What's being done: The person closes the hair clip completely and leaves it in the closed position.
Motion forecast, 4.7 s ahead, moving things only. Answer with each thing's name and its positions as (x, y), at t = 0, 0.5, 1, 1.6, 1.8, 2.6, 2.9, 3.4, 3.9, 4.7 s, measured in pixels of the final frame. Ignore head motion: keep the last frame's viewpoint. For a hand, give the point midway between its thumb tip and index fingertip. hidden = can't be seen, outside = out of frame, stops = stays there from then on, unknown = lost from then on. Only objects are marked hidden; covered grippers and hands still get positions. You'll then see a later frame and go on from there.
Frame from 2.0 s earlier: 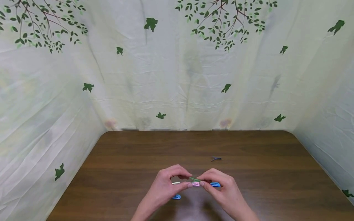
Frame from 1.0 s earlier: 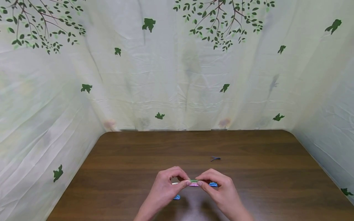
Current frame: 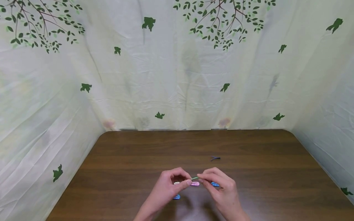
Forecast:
green snap hair clip: (195, 179) (195, 178) (194, 181) (193, 184) (195, 186) (195, 190) (195, 191) stops
left hand: (187, 181) (186, 181) (186, 184) (183, 186) (184, 189) (185, 193) stops
right hand: (194, 179) (193, 178) (192, 184) (191, 186) (193, 188) (194, 192) stops

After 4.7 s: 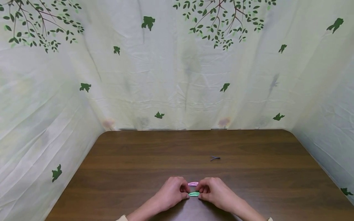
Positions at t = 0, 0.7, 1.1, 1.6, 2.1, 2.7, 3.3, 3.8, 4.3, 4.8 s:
left hand: (184, 194) (188, 175) (192, 166) (196, 160) (199, 159) (202, 158) (202, 158) (201, 158) (199, 157) (193, 157)
right hand: (192, 194) (204, 178) (212, 169) (216, 160) (216, 158) (214, 157) (213, 157) (213, 158) (212, 158) (210, 157)

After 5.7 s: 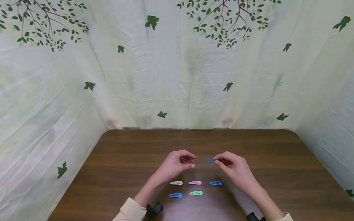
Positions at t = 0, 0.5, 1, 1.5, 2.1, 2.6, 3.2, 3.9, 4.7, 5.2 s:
blue snap hair clip: (211, 161) (210, 168) (207, 175) (204, 176) (203, 176) (203, 178) (203, 180) (205, 178) (210, 181) (215, 182)
left hand: (190, 163) (191, 169) (195, 175) (197, 178) (195, 177) (194, 179) (195, 181) (197, 180) (200, 182) (205, 184)
right hand: (210, 162) (208, 169) (207, 175) (204, 177) (202, 178) (201, 180) (202, 180) (202, 178) (207, 182) (213, 183)

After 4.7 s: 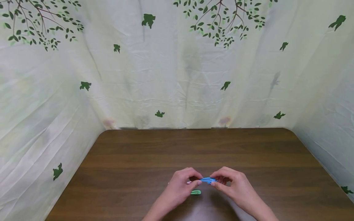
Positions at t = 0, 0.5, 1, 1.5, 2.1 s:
blue snap hair clip: (208, 180) (213, 181) (216, 184) (217, 188) (217, 190)
left hand: (197, 181) (203, 183) (206, 186) (206, 189) (207, 191)
right hand: (205, 182) (211, 182) (214, 186) (214, 188) (214, 191)

